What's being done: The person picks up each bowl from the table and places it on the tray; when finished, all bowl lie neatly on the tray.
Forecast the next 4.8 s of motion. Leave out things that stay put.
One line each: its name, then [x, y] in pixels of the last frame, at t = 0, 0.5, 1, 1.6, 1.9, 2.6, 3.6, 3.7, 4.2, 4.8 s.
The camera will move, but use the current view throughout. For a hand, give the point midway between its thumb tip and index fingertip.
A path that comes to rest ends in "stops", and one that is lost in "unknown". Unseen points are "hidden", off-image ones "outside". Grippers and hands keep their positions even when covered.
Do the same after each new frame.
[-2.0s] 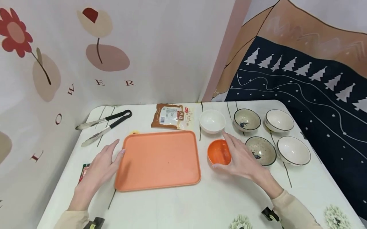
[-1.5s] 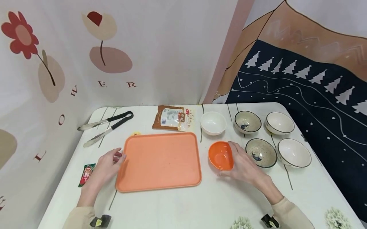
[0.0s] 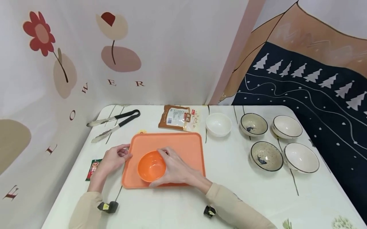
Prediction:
orange plastic bowl: [153, 167] [133, 173] [128, 174] stops
plain white bowl: [218, 125] [218, 125] [218, 125] [218, 125] [218, 125] [218, 125] [218, 124] [218, 123] [195, 119] [151, 135]
right hand: [148, 167] [128, 173] [123, 174] [126, 173] [137, 160] [191, 121] [215, 123] [215, 123] [193, 119] [148, 134]

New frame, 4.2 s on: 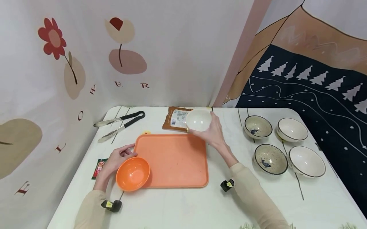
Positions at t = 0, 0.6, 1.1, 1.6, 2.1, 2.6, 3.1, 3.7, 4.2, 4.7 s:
plain white bowl: [198, 120] [155, 136] [143, 139] stops
right hand: [196, 121] [152, 135] [140, 138] [140, 136] [169, 124] [211, 122] [250, 133] [273, 157] [268, 161] [266, 158]

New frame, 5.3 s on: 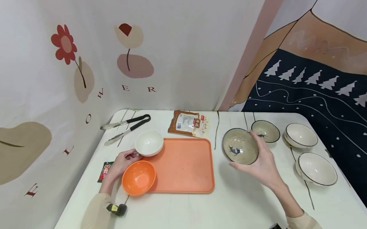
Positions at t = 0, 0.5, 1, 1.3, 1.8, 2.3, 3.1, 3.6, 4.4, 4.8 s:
larger speckled gray bowl with blue motif: [240, 147] [204, 155] [185, 165] [176, 172] [170, 176] stops
right hand: [237, 147] [199, 155] [180, 164] [173, 172] [166, 176] [171, 171] [227, 130] [255, 119] [260, 129] [257, 128]

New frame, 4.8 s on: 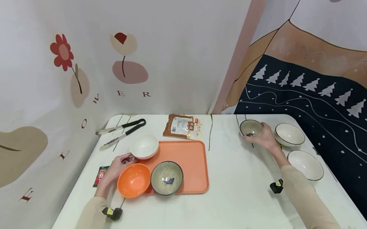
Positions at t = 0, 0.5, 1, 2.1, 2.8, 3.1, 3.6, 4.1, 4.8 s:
smaller speckled gray bowl with blue motif: [252, 129] [223, 121] [195, 131] [171, 145] [170, 148] stops
right hand: [248, 128] [219, 121] [191, 131] [166, 144] [165, 140] [175, 133] [215, 125] [262, 127] [299, 150]

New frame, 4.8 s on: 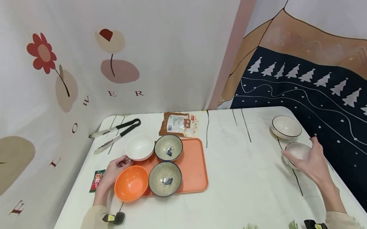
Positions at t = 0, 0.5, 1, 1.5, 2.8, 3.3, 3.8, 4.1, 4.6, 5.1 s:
larger white bowl with dark rim: [300, 156] [301, 157] [299, 157] [279, 151] [203, 168] [197, 172] stops
right hand: [297, 143] [298, 153] [297, 157] [277, 150] [197, 168] [192, 172] [193, 173] [194, 173] [219, 139] [255, 116]

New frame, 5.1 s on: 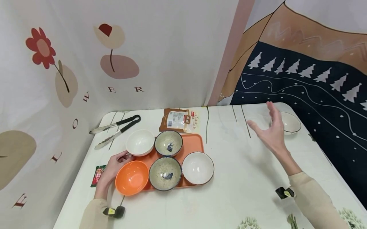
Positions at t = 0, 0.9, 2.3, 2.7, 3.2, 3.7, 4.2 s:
smaller white bowl with dark rim: [288, 123] [288, 123] [263, 116] [241, 117] [214, 126] [198, 135] [195, 136]
right hand: [254, 112] [285, 115] [261, 115] [238, 116] [211, 125] [194, 133] [191, 135]

